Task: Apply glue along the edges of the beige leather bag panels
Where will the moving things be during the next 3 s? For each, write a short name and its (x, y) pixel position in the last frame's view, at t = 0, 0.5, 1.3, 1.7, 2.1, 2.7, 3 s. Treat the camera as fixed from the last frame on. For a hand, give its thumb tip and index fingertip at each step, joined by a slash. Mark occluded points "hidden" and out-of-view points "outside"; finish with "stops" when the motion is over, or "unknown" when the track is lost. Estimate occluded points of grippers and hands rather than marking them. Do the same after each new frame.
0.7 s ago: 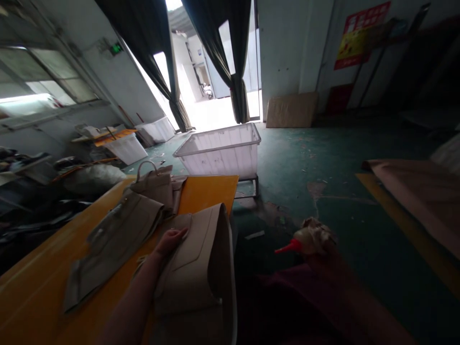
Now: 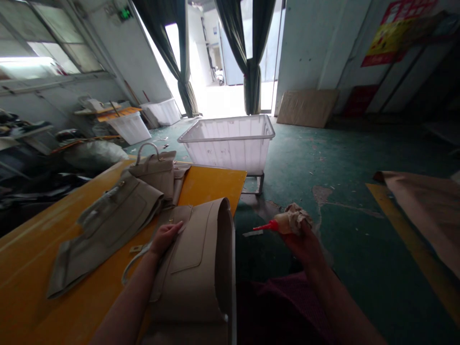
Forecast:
red-nozzled glue bottle with rag: (287, 222) (305, 228) (298, 223) (292, 221) (292, 219) (292, 218) (285, 216)
right hand: (301, 218)/(295, 209) (321, 216)/(315, 212) (314, 219)/(307, 207) (305, 219)/(299, 207) unknown

